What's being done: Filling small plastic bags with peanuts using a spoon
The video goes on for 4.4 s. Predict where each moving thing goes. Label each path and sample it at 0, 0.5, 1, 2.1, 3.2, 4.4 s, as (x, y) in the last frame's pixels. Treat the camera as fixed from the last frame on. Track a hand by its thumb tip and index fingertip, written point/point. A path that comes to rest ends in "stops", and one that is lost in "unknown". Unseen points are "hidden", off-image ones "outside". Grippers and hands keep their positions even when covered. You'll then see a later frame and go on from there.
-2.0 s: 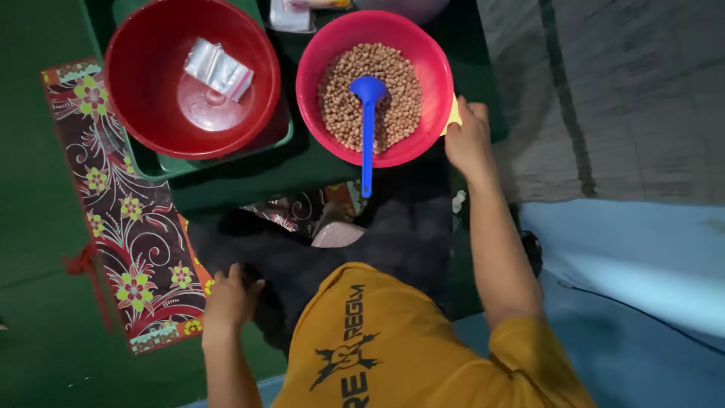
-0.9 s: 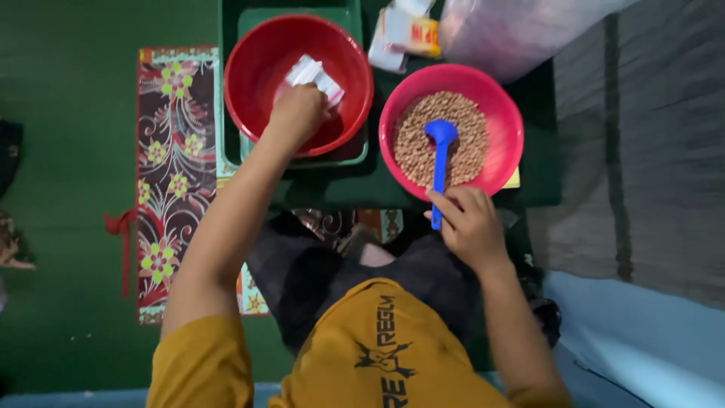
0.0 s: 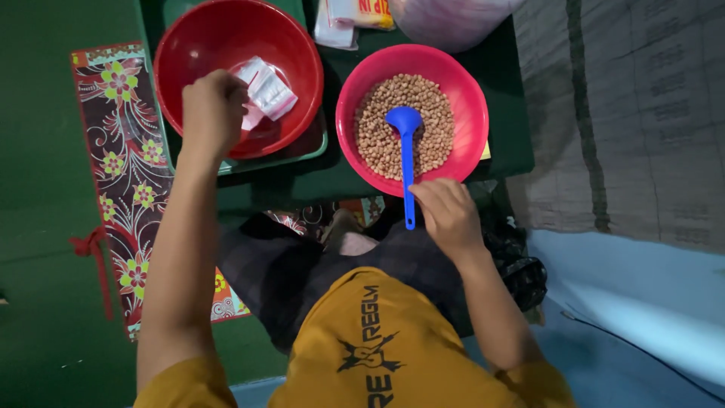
blue plastic spoon: (407, 152) (407, 152) (407, 152) (407, 151) (397, 131) (400, 141)
small clear zip bag: (248, 111) (306, 124) (372, 230) (337, 180) (364, 126) (359, 263)
left hand: (235, 90)/(248, 92) (299, 144)/(298, 142) (359, 242)/(358, 243) (334, 190)/(334, 183) (361, 123)/(345, 100) (356, 258)/(359, 256)
right hand: (421, 195)/(411, 187) (388, 210)/(393, 195) (370, 236)/(375, 250) (410, 212)/(402, 197) (425, 203)/(427, 189) (365, 260)/(366, 259)

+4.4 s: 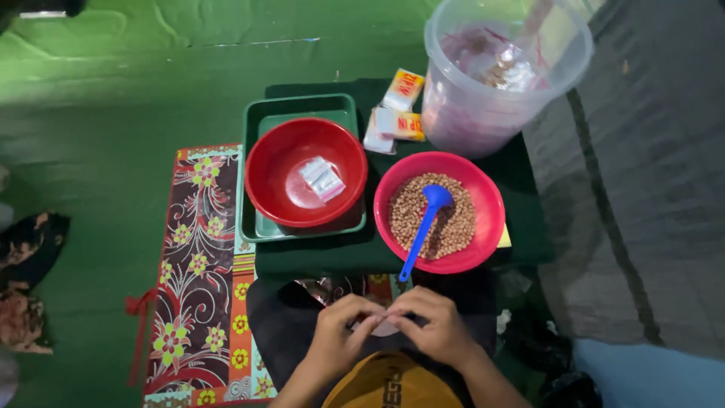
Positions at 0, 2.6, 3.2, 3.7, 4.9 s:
small clear zip bag: hidden (304, 174) (362, 271) (368, 299) (381, 323)
left hand: (382, 316)/(384, 314) (302, 177)/(304, 172) (366, 292)/(368, 291) (379, 321)/(381, 316) (370, 362)/(370, 347)
right hand: (389, 317)/(390, 316) (435, 389)/outside (386, 309)/(387, 290) (384, 310)/(384, 314) (388, 331)/(400, 333)

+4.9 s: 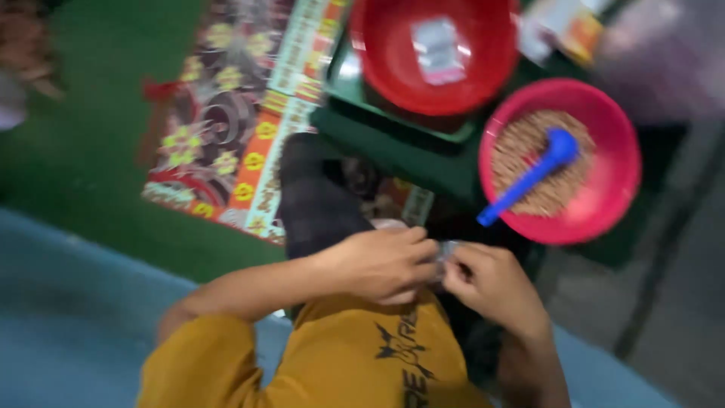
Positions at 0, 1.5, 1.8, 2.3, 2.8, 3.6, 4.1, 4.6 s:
blue plastic spoon: (536, 172) (636, 205) (630, 200) (627, 200) (620, 192) (554, 198) stops
small clear zip bag: (446, 256) (528, 146) (535, 153) (534, 155) (530, 155) (542, 198) (525, 196) (601, 143)
left hand: (420, 289)/(426, 275) (513, 148)/(515, 150) (521, 159)/(544, 121) (520, 164)/(541, 125) (525, 154)/(540, 140) (542, 194)/(544, 190) (520, 192)/(524, 192) (469, 219)/(483, 196)
right hand: (447, 266)/(459, 275) (667, 237)/(666, 229) (649, 238)/(644, 228) (638, 232)/(638, 223) (620, 217)/(621, 206) (548, 199)/(554, 190) (527, 196)/(530, 196) (628, 143)/(636, 140)

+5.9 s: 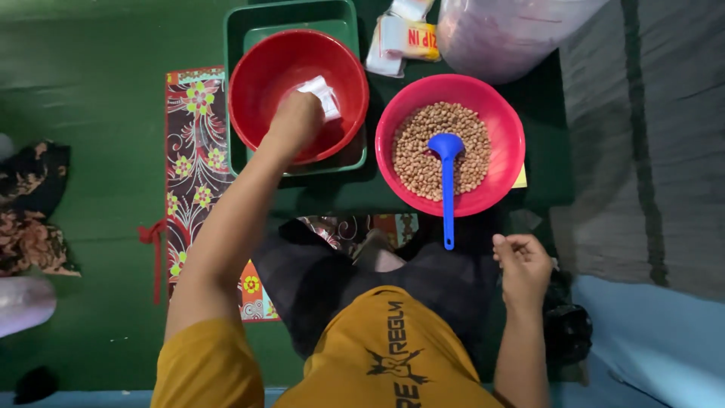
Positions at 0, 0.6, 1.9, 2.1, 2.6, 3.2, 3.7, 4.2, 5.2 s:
blue plastic spoon: (447, 177) (447, 177) (447, 177) (447, 177) (447, 177) (447, 177) (467, 163) (511, 161) (461, 151)
small clear zip bag: hidden (277, 91) (373, 240) (381, 249) (376, 260) (371, 236) (394, 190) (413, 145) (417, 140)
left hand: (318, 126)/(314, 126) (273, 96)/(277, 79) (388, 259)/(385, 262) (380, 258)/(373, 267) (387, 288)/(380, 257) (367, 248)/(370, 242) (389, 195)/(386, 189) (409, 152)/(404, 125) (414, 149)/(407, 119)
right hand: (497, 237)/(505, 241) (491, 228)/(499, 236) (391, 253)/(388, 260) (387, 258)/(397, 267) (390, 263)/(399, 270) (459, 238)/(449, 210) (494, 186)/(492, 182) (582, 198)/(571, 185) (492, 205)/(492, 191)

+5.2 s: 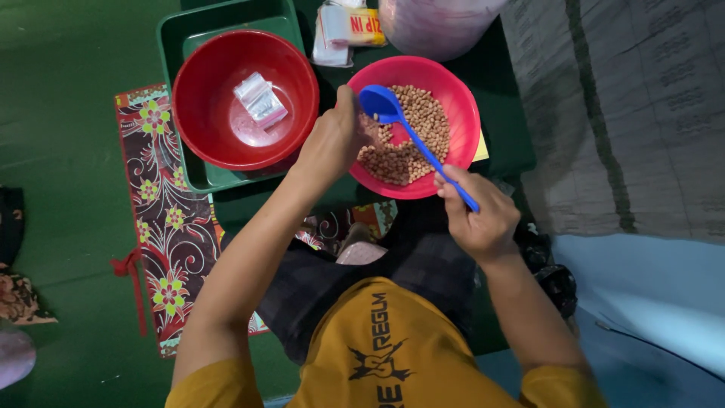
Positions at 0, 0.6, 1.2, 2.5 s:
blue plastic spoon: (410, 134) (429, 134) (401, 157) (401, 157)
small clear zip bag: (368, 129) (375, 133) (394, 223) hidden
left hand: (367, 138)/(354, 109) (371, 137)/(373, 120) (388, 227)/(405, 222) (284, 270)/(280, 259)
right hand: (442, 183)/(440, 169) (435, 178)/(432, 165) (398, 224)/(395, 207) (480, 72)/(482, 67)

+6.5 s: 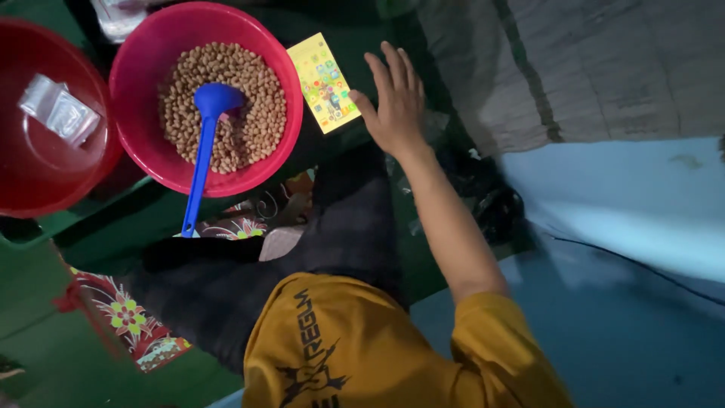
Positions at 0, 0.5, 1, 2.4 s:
right hand: (352, 95)/(365, 57) (347, 93)/(353, 82) (296, 114)/(302, 122) (267, 214)/(267, 215)

